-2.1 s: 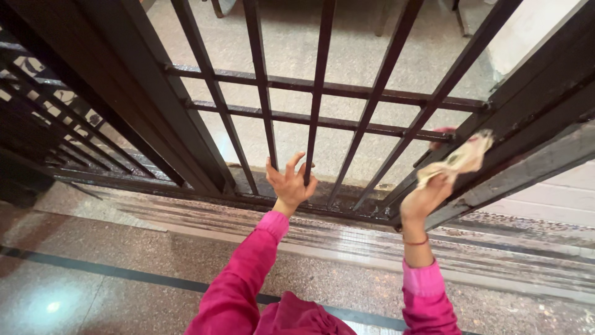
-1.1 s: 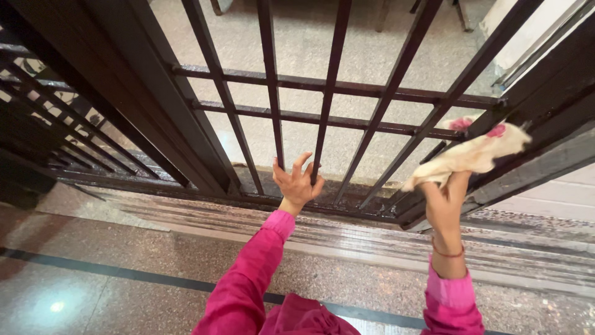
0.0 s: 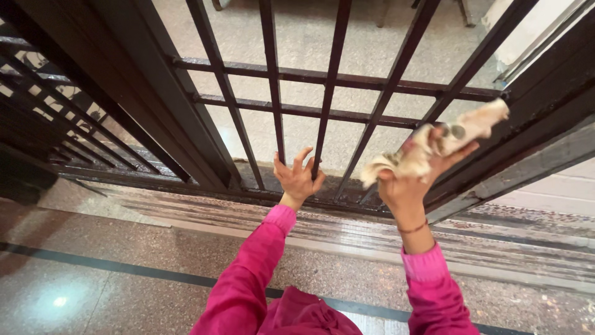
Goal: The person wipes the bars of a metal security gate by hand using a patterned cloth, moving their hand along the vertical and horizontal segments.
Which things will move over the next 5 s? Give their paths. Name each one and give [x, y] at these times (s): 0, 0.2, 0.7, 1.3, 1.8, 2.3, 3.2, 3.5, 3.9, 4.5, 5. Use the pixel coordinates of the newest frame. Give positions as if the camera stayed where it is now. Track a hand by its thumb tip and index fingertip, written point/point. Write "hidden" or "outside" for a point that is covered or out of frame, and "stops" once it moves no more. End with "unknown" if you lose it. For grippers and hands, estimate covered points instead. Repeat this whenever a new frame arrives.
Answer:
cream floral patterned cloth: [439, 144] [458, 91] [445, 135] [421, 135] [439, 109] [447, 129] [393, 95] [386, 122] [399, 123] [375, 119] [398, 87]
right hand: [389, 173]/[431, 133] [393, 113]/[440, 79] [431, 136]/[446, 117] [369, 149]/[413, 130] [381, 130]/[405, 93] [423, 117]/[436, 96] [344, 112]/[369, 87] [332, 132]/[372, 116] [379, 121]/[385, 102] [369, 121]/[393, 97] [352, 115]/[372, 79]

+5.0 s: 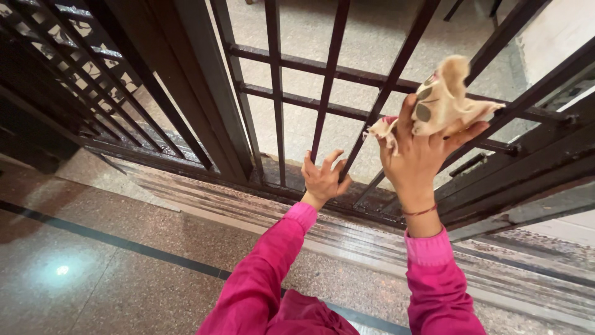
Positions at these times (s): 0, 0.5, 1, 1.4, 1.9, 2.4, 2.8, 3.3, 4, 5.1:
cream floral patterned cloth: [439, 104] [406, 138] [397, 93] [375, 115] [364, 108] [382, 110] [348, 115] [323, 88] [297, 94] [304, 124]
left hand: [347, 171]/[342, 158] [347, 170]/[341, 154] [350, 173]/[343, 157] [350, 175]/[344, 156] [353, 174]/[344, 160] [352, 175]/[343, 158] [349, 173]/[334, 151] [343, 173]/[331, 153] [350, 172]/[340, 157] [343, 174]/[337, 156]
right hand: [386, 126]/[413, 93] [349, 151]/[377, 122] [335, 115]/[368, 86] [337, 128]/[359, 95] [350, 109]/[340, 96] [330, 130]/[346, 92] [306, 143]/[318, 105] [294, 125]/[303, 96] [309, 88]/[329, 46] [276, 141]/[286, 112]

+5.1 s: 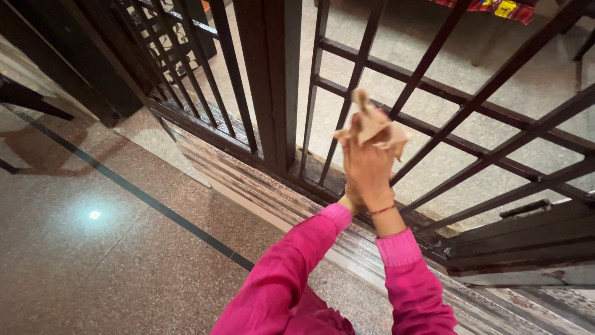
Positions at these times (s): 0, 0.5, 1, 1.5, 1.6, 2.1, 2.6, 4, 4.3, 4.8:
cream floral patterned cloth: [374, 126] [357, 75] [356, 86] [331, 76] [328, 78] [345, 103] [347, 87] [361, 109] [369, 71] [356, 88]
left hand: [390, 186]/[388, 167] [387, 180]/[387, 165] [383, 184]/[386, 166] [381, 178]/[380, 166] [382, 176]/[384, 166] [386, 187]/[383, 171] [375, 194]/[372, 173] [349, 148]/[351, 144] [342, 142]/[346, 139] [337, 138]/[341, 138]
right hand: [340, 136]/[360, 110] [321, 104]/[330, 69] [299, 123]/[337, 90] [311, 65]/[363, 21] [308, 70]/[359, 31] [307, 119]/[322, 93] [301, 99]/[329, 73] [317, 113]/[341, 93] [334, 78]/[346, 49] [324, 109]/[339, 79]

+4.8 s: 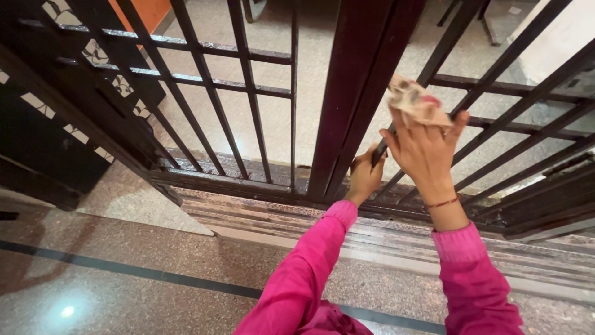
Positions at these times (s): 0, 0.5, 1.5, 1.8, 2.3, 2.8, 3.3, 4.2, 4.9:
cream floral patterned cloth: [416, 102] [465, 65] [431, 106] [485, 93] [502, 78] [492, 83] [454, 109] [464, 202] [523, 94]
right hand: [380, 131]/[396, 98] [413, 68]/[430, 96] [388, 127]/[440, 101] [441, 118]/[510, 81] [451, 102]/[491, 78] [430, 118]/[485, 76] [423, 118]/[446, 99] [516, 200]/[502, 193] [471, 106]/[519, 122]

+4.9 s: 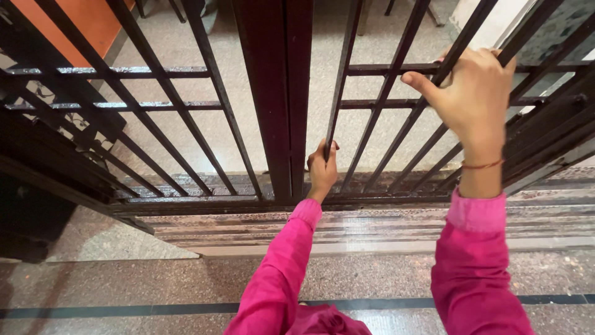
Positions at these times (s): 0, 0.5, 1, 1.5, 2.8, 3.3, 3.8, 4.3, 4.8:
cream floral patterned cloth: [448, 63] [464, 71] [451, 67] [464, 85] [487, 101] [509, 99] [508, 102] [585, 143] [564, 76]
left hand: [332, 143]/[335, 147] [330, 142]/[334, 145] [332, 143]/[335, 147] [332, 143]/[336, 147] [327, 142]/[332, 145] [326, 142]/[330, 145] [324, 143]/[329, 147] [321, 143]/[325, 147] [317, 145]/[319, 147]
right hand: [405, 82]/[452, 90] [407, 104]/[450, 86] [491, 51]/[478, 57] [472, 102]/[465, 91] [475, 87]/[500, 54] [563, 91]/[509, 88] [546, 79]/[522, 71] outside [522, 58]/[550, 57]

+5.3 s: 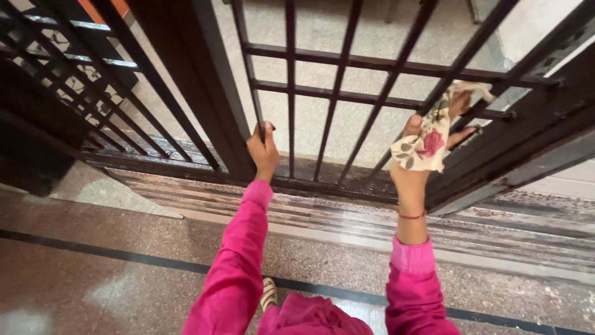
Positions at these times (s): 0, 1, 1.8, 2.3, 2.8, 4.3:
cream floral patterned cloth: [432, 135] outside [521, 94] [506, 104] [494, 128] outside
left hand: [267, 124]/[272, 127] [264, 125]/[262, 124] [266, 123]/[263, 123] [266, 123]/[262, 121] [265, 122]/[264, 122] [267, 120]/[260, 118]
right hand: [417, 123]/[468, 117] outside [512, 106]/[518, 88] [486, 96]/[510, 76] [481, 119]/[487, 111] outside

